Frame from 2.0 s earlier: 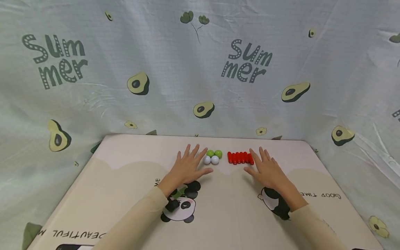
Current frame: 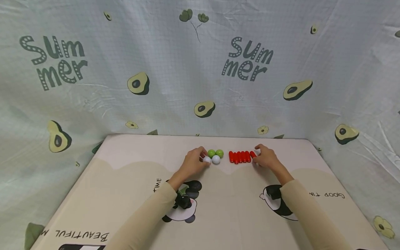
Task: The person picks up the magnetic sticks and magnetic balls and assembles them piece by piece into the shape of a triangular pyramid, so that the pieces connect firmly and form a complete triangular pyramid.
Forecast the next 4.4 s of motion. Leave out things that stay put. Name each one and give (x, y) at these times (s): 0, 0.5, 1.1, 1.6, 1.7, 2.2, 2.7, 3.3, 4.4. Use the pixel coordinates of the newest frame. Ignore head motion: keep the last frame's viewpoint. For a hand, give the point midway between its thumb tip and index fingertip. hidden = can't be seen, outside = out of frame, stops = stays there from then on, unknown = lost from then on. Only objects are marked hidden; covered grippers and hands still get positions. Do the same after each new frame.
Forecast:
white magnetic ball: (207, 160) (206, 159) (204, 159) (201, 164) (200, 165) (195, 170) (194, 177) (195, 181) (197, 185)
red magnetic stick: (253, 156) (256, 153) (250, 158) (238, 166) (236, 168) (227, 176) (221, 181) (215, 184) (211, 188)
left hand: (206, 159) (204, 157) (203, 159) (200, 164) (199, 165) (194, 171) (193, 174) (194, 180) (195, 184)
right hand: (252, 154) (255, 153) (248, 159) (237, 167) (235, 169) (225, 177) (220, 181) (213, 186) (209, 189)

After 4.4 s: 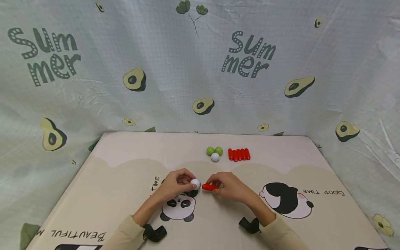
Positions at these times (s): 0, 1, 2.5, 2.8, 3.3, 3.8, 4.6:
right hand: (208, 188) (207, 189) (210, 180) (214, 164) (213, 156) stops

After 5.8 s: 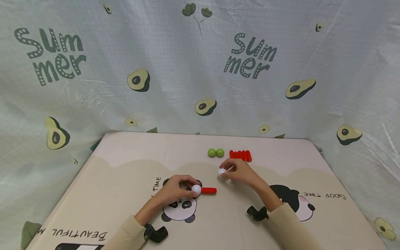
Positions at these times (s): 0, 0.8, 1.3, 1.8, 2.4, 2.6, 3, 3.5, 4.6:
white magnetic ball: (223, 172) (222, 188) stops
right hand: (218, 172) (218, 188) stops

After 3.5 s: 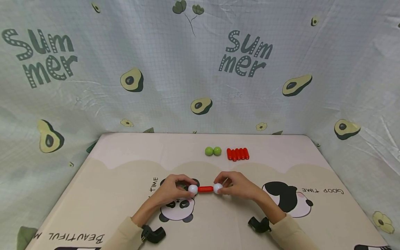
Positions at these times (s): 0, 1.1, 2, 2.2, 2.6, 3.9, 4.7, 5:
right hand: (213, 188) (214, 189) (219, 180) (222, 173) (228, 162) (242, 150) stops

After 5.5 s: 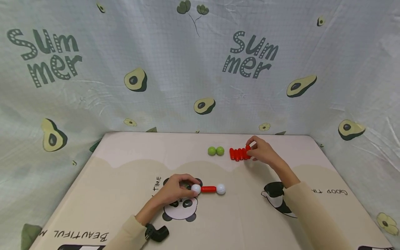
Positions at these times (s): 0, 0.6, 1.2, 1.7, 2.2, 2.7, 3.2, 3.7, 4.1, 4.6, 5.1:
red magnetic stick: (248, 151) (232, 163) (221, 173) (217, 176) stops
right hand: (244, 149) (229, 160) (218, 170) (214, 173) (213, 175) (213, 175) (213, 175) (213, 175) (213, 176) (214, 175) (217, 171)

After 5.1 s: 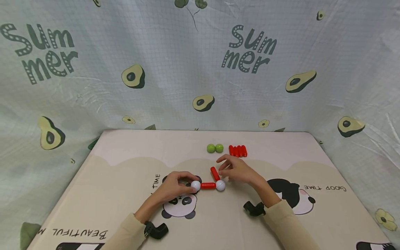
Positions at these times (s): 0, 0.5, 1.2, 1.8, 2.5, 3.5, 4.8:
right hand: (216, 168) (223, 161) (234, 145) (239, 142) (230, 141) (216, 148) (212, 155)

